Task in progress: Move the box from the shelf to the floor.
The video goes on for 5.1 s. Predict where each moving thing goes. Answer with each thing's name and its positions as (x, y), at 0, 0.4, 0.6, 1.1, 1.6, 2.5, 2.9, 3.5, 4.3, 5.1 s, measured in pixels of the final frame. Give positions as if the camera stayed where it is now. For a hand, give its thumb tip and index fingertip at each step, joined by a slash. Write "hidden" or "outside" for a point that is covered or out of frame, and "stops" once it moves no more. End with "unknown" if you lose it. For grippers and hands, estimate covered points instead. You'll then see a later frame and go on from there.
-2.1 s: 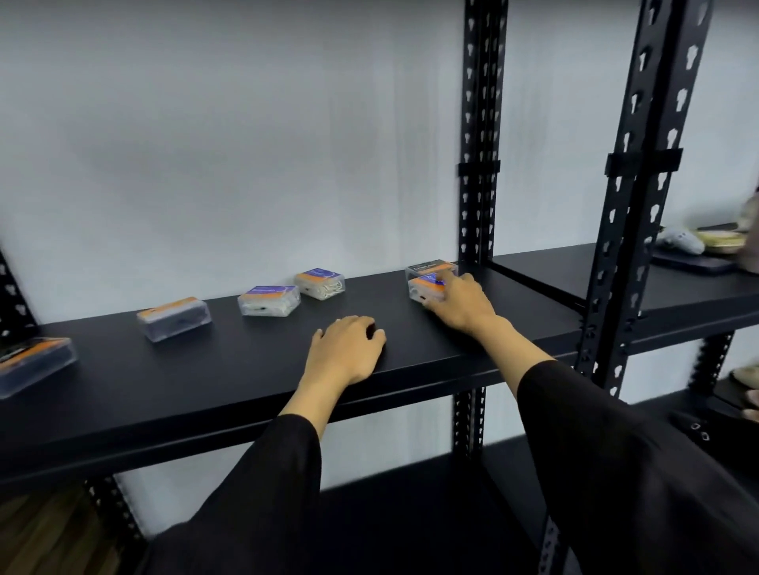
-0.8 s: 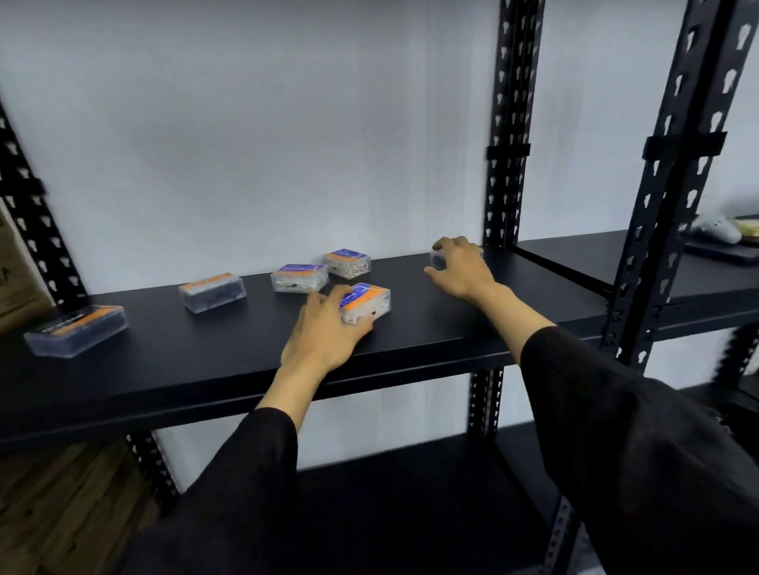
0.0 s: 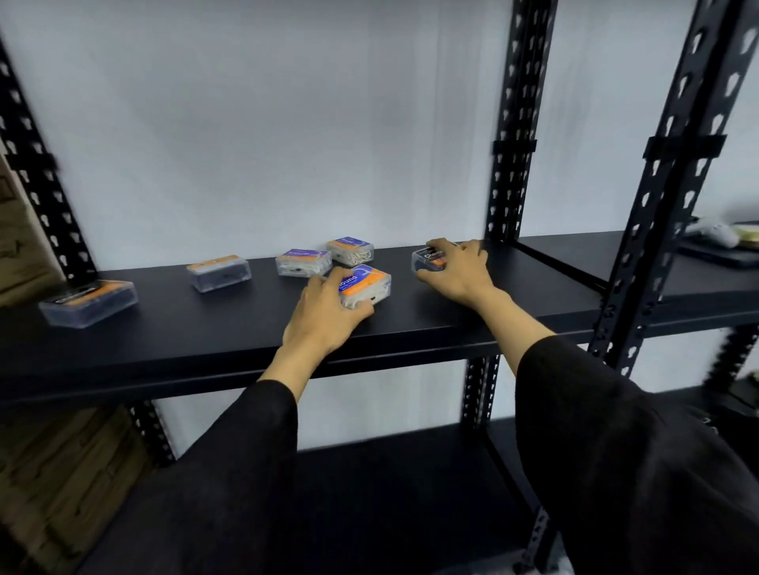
blue and orange Round floss box: (363, 286) (356, 342) (360, 443) outside outside outside stops
black and orange Charcoal floss box: (436, 260) (446, 326) (456, 424) outside outside outside stops
dark clear box with grey and orange label: (219, 273) (219, 273) (219, 273) (219, 273) (219, 273) (219, 273) (219, 273) (219, 273) (227, 268) (202, 310)
purple and orange Smooth floss box: (304, 262) (304, 262) (304, 262) (304, 262) (304, 262) (304, 262) (304, 262) (304, 262) (288, 263) (280, 309)
left hand: (370, 301)/(351, 269) (368, 366)/(342, 319) (372, 460)/(349, 409) outside outside outside/(378, 572) (330, 535)/(333, 534) (203, 335)/(211, 345) (238, 268)/(229, 253) (245, 312)/(229, 281)
right hand: (419, 271)/(431, 244) (425, 352)/(432, 299) (428, 449)/(438, 389) outside/(436, 567) outside outside/(444, 570) (402, 541)/(396, 526) (280, 341)/(283, 347) (278, 267)/(283, 246) (266, 321)/(274, 281)

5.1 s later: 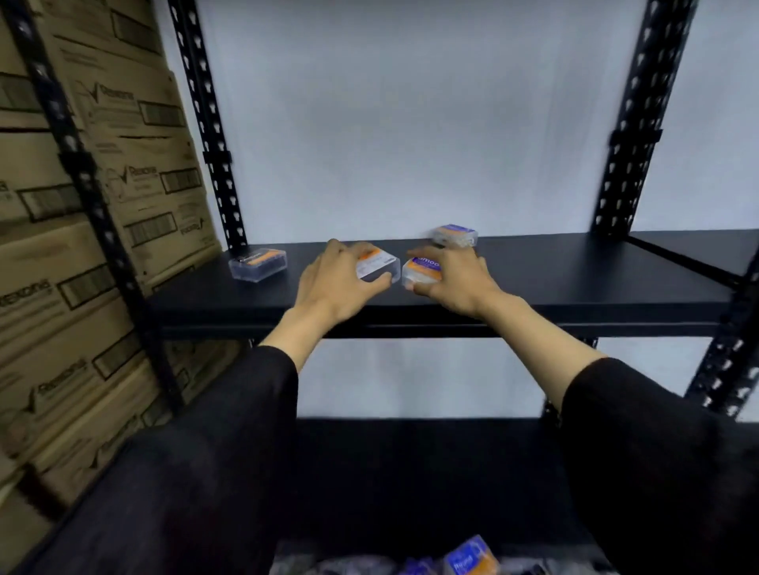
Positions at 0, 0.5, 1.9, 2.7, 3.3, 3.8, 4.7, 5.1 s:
dark clear box with grey and orange label: (374, 264) (413, 440) (422, 570) outside stops
purple and orange Smooth floss box: (423, 272) (469, 421) (467, 545) (475, 553) stops
blue and orange Round floss box: (454, 236) (454, 236) (454, 236) (454, 236) (454, 236) (445, 232) (359, 250) (324, 270)
left hand: (394, 272)/(377, 249) (425, 448)/(409, 418) outside/(412, 547) (433, 387)/(432, 387) (422, 261)/(418, 259) (413, 268)/(406, 261) (294, 253)/(297, 248) (263, 253)/(254, 244)
right hand: (404, 283)/(408, 252) (451, 434)/(455, 397) (455, 553)/(458, 517) (469, 396)/(463, 387) (458, 249)/(454, 246) (437, 230)/(443, 215) (353, 255)/(356, 239) (318, 277)/(316, 252)

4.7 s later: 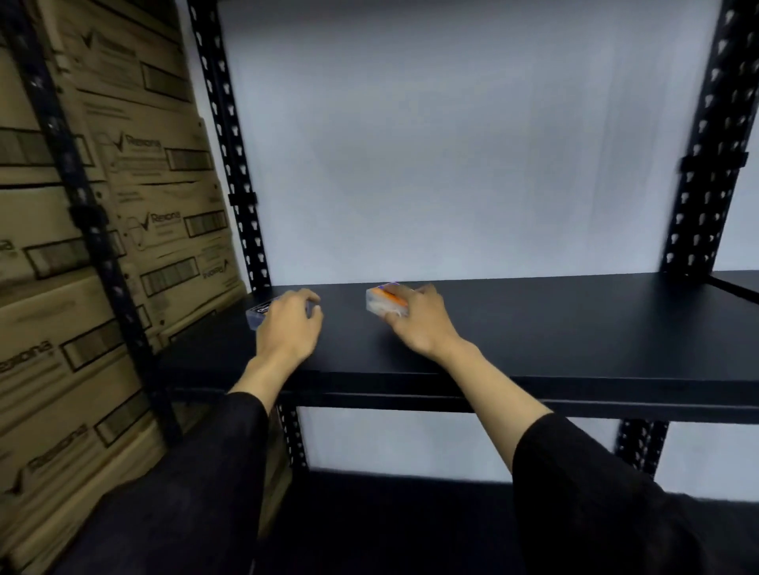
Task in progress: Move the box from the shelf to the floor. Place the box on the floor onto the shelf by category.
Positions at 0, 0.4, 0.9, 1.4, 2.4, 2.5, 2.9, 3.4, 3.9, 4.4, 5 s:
purple and orange Smooth floss box: outside outside outside outside outside outside outside outside outside outside (563, 502)
blue and orange Round floss box: (388, 300) (347, 323) (349, 323) (497, 356) outside outside outside outside outside outside (692, 521)
black and orange Charcoal floss box: (268, 312) (280, 311) (284, 310) (403, 356) outside outside outside outside stops
left hand: (315, 306)/(319, 299) (282, 305)/(273, 293) (294, 312)/(287, 294) (415, 369)/(418, 330) outside outside outside outside outside outside (580, 550)/(547, 472)
right hand: (380, 308)/(384, 288) (340, 333)/(339, 303) (342, 327)/(341, 302) (485, 372)/(502, 326) outside outside outside outside outside outside (674, 557)/(711, 496)

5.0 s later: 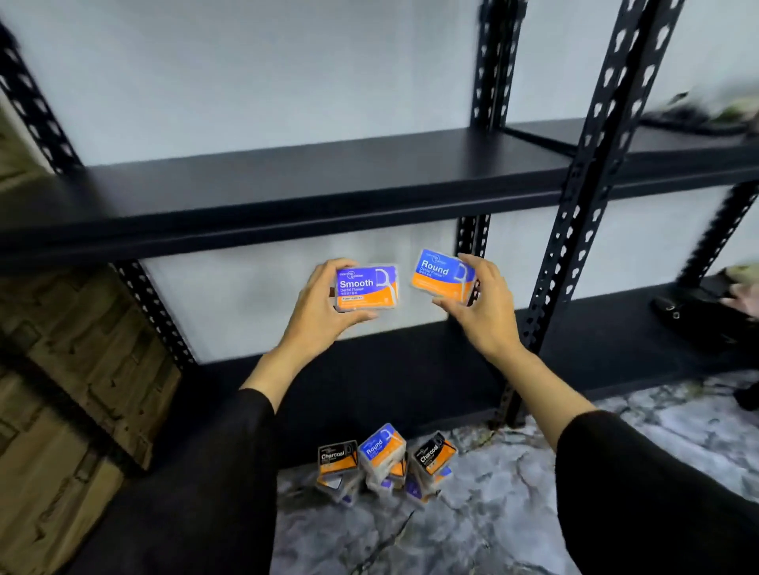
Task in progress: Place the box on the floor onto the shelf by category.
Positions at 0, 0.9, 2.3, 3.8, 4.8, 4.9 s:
purple and orange Smooth floss box: (366, 287) (315, 136) (302, 142) stops
blue and orange Round floss box: (444, 276) (403, 129) (397, 143) (420, 129) stops
black and orange Charcoal floss box: (338, 459) (338, 459) (338, 459) (338, 459) (339, 450) (336, 439)
left hand: (375, 312)/(354, 268) (320, 163)/(303, 110) (353, 168)/(343, 161) (335, 341)/(336, 332) (341, 472)/(339, 434) (341, 461)/(335, 425)
right hand: (434, 302)/(457, 260) (396, 148)/(418, 103) (405, 141)/(402, 117) (383, 334)/(385, 323) (384, 460)/(380, 428) (376, 452)/(382, 420)

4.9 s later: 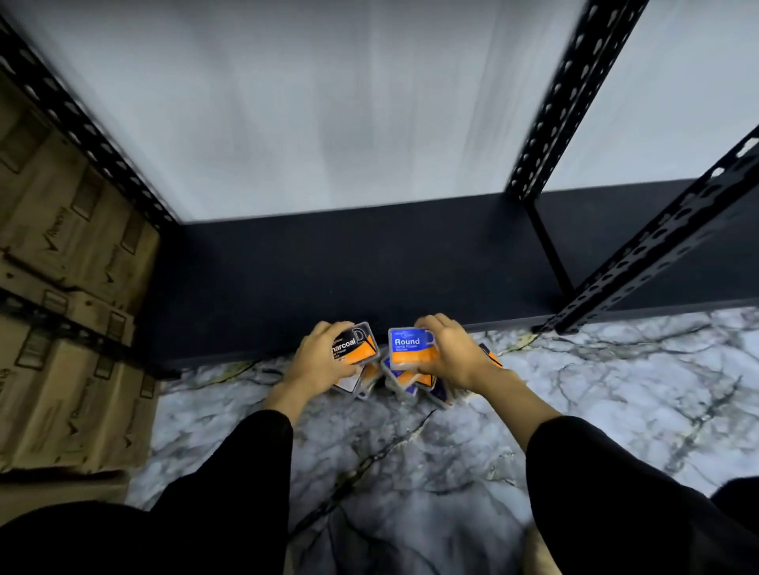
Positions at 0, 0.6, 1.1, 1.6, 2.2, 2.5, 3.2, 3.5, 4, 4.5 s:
blue and orange Round floss box: (412, 347) (458, 126) hidden outside outside outside stops
black and orange Charcoal floss box: (353, 345) (299, 161) hidden outside outside hidden outside outside outside outside
left hand: (359, 370)/(352, 325) (345, 216)/(304, 109) unknown
right hand: (406, 368)/(415, 327) (428, 185)/(464, 75) unknown

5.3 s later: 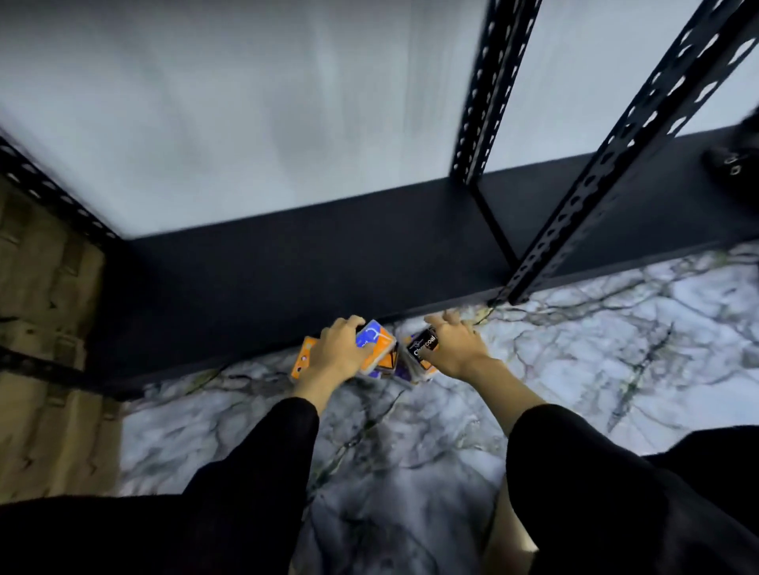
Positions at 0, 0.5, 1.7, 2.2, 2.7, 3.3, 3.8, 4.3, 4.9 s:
black and orange Charcoal floss box: (425, 347) (425, 343) hidden hidden hidden hidden hidden outside hidden
blue and orange Round floss box: (372, 344) (374, 342) hidden outside outside outside stops
left hand: (370, 343)/(362, 321) (381, 361)/(367, 323) outside outside unknown
right hand: (421, 349)/(428, 316) (411, 363)/(423, 326) outside outside unknown

